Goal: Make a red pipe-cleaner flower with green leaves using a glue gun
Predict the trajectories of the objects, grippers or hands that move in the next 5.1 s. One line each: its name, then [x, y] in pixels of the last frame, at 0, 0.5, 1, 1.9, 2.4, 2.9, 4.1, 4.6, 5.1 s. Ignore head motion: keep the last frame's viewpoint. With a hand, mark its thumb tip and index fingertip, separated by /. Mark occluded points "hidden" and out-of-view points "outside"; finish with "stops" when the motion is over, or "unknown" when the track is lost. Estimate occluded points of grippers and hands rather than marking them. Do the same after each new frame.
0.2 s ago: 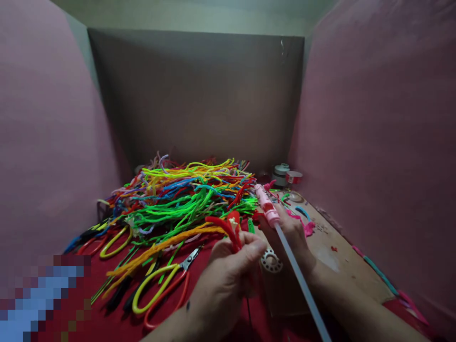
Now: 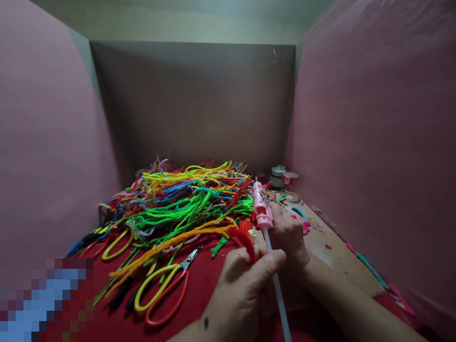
pink hot glue gun: [262, 208] [259, 210] [277, 205] [277, 210] [268, 216] [255, 228] [254, 231] [264, 226] [311, 227]
red pipe-cleaner flower on wire stem: [249, 242] [240, 244] [224, 212] [230, 221] [200, 212] stops
red pipe-cleaner petal: [245, 227] [242, 229] [247, 226] [254, 222] [224, 214] [216, 211] [218, 213] [216, 211] [220, 210]
left hand: [277, 249]/[273, 264] [268, 244]/[270, 264] [235, 233]/[240, 236] [244, 234]/[238, 243] [217, 220]/[215, 223] [213, 217]/[210, 222] [216, 218]/[212, 224] [213, 217]/[211, 222] [216, 221]/[216, 220]
right hand: [264, 213]/[265, 212] [260, 219]/[263, 215] [262, 215]/[261, 214] [258, 222]/[262, 223] [251, 228]/[253, 231] [241, 240]/[240, 241] [240, 241]/[235, 220] [245, 237]/[243, 214] [305, 242]/[305, 232]

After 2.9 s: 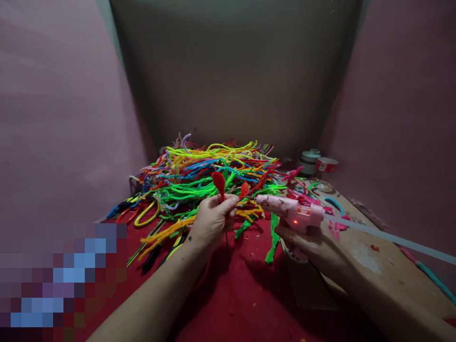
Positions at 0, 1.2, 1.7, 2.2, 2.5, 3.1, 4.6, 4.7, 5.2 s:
pink hot glue gun: [298, 215] [297, 218] [308, 213] [358, 221] [374, 248] [368, 249] [372, 253] stops
red pipe-cleaner flower on wire stem: [221, 189] [224, 190] [222, 189] [224, 190] [226, 191] [231, 194] [258, 204] [261, 205] [269, 210]
red pipe-cleaner petal: [244, 191] [247, 193] [244, 191] [250, 190] [252, 189] [257, 190] [290, 213] [291, 214] [293, 222]
left hand: [242, 197]/[237, 202] [245, 198]/[239, 205] [242, 197]/[238, 202] [246, 202]/[245, 200] [246, 201]/[247, 199] [253, 209]/[250, 210] [266, 220]/[267, 221] [268, 223]/[270, 227] [273, 228]/[277, 235]
right hand: [276, 226]/[272, 226] [274, 227]/[266, 203] [279, 223]/[275, 197] [348, 237]/[347, 226] [373, 257]/[375, 248] [354, 245]/[351, 233] [282, 216]/[282, 216] [281, 218]/[281, 218] [279, 221]/[281, 222]

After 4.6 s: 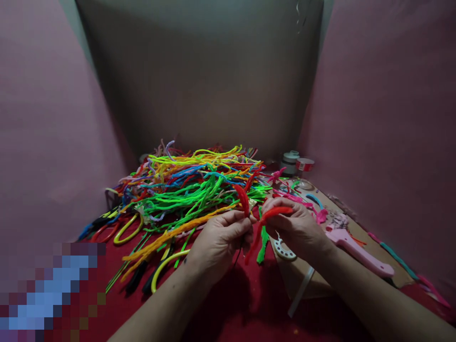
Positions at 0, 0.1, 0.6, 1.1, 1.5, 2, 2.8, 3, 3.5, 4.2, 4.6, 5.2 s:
red pipe-cleaner flower on wire stem: [246, 206] [249, 207] [257, 211] [258, 212] [258, 213] [257, 211] [252, 201] [247, 199] [232, 191] [231, 190] [237, 196] [256, 213]
red pipe-cleaner petal: [276, 212] [277, 213] [278, 220] [279, 220] [277, 219] [273, 218] [252, 210] [243, 205] [224, 189] [226, 188] [227, 202] [252, 222]
red pipe-cleaner petal: hidden hidden hidden hidden hidden hidden hidden hidden hidden [281, 201] [270, 175] [253, 197]
left hand: [254, 221]/[256, 222] [256, 224]/[258, 227] [261, 228]/[265, 234] [262, 232]/[264, 236] [263, 233]/[261, 243] [263, 229]/[265, 242] [252, 218]/[260, 231] [247, 214]/[255, 226] [234, 204]/[239, 211] [235, 203]/[237, 209] [240, 213]/[244, 221] [253, 231]/[255, 244]
right hand: [269, 215]/[268, 216] [268, 217]/[268, 218] [266, 220]/[268, 222] [267, 220]/[267, 220] [268, 220]/[266, 220] [265, 221]/[265, 224] [268, 211]/[269, 212] [272, 203]/[274, 206] [291, 184]/[293, 185] [287, 206]/[289, 206] [279, 199]/[278, 203] [264, 219]/[263, 218]

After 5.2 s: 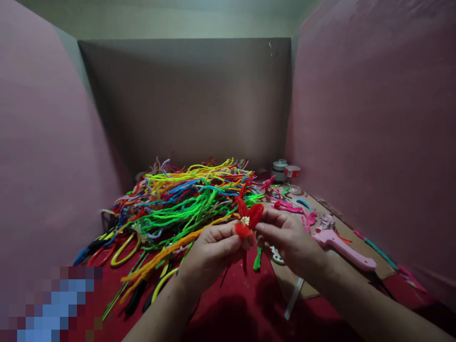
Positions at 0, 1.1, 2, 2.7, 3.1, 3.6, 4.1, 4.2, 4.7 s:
pink hot glue gun: [333, 241] [333, 241] [345, 227] [328, 243] [329, 242] [327, 241] [327, 241] [331, 242] [333, 227]
red pipe-cleaner flower on wire stem: [246, 221] [235, 211] [234, 209] [239, 212] [240, 212] [241, 213] [241, 212] [239, 212] [231, 207]
red pipe-cleaner petal: [242, 230] [229, 218] [230, 214] [237, 219] [238, 219] [241, 222] [240, 221] [238, 221] [229, 213]
red pipe-cleaner petal: [242, 207] [259, 224] [260, 221] [258, 224] [259, 225] [260, 227] [260, 227] [260, 226] [256, 216]
left hand: [243, 238]/[247, 250] [237, 225]/[240, 233] [236, 225]/[239, 234] [237, 226]/[243, 235] [238, 227]/[242, 236] [239, 228]/[243, 238] [239, 228]/[243, 237] [239, 228]/[243, 237] [233, 223]/[237, 228]
right hand: [253, 226]/[253, 225] [266, 225]/[266, 226] [350, 233]/[334, 220] [334, 253]/[312, 263] [335, 253]/[314, 265] [335, 254]/[315, 259] [332, 253]/[315, 259] [335, 254]/[319, 258] [342, 234]/[335, 216]

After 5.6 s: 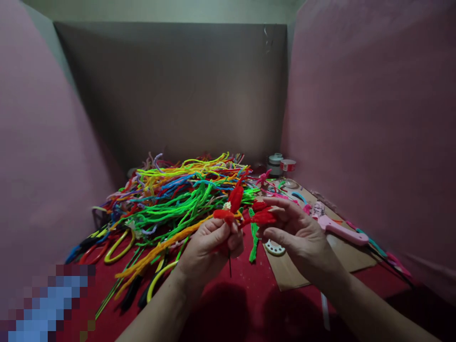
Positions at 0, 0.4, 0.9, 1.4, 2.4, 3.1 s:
red pipe-cleaner flower on wire stem: [229, 207] [231, 207] [242, 222] [245, 218] [253, 243] [255, 219]
red pipe-cleaner petal: [223, 215] [228, 216] [236, 231] [239, 226] [253, 267] [266, 230]
red pipe-cleaner petal: [264, 219] [272, 223] [268, 228] [262, 230] [274, 245] [264, 210]
left hand: [232, 224]/[236, 233] [235, 224]/[240, 227] [242, 238]/[252, 250] [242, 232]/[253, 245] [251, 247]/[250, 257] [250, 233]/[257, 247]
right hand: [264, 231]/[266, 205] [272, 224]/[273, 217] [265, 225]/[256, 233] [263, 227]/[253, 235] [255, 251]/[251, 258] [250, 234]/[249, 235]

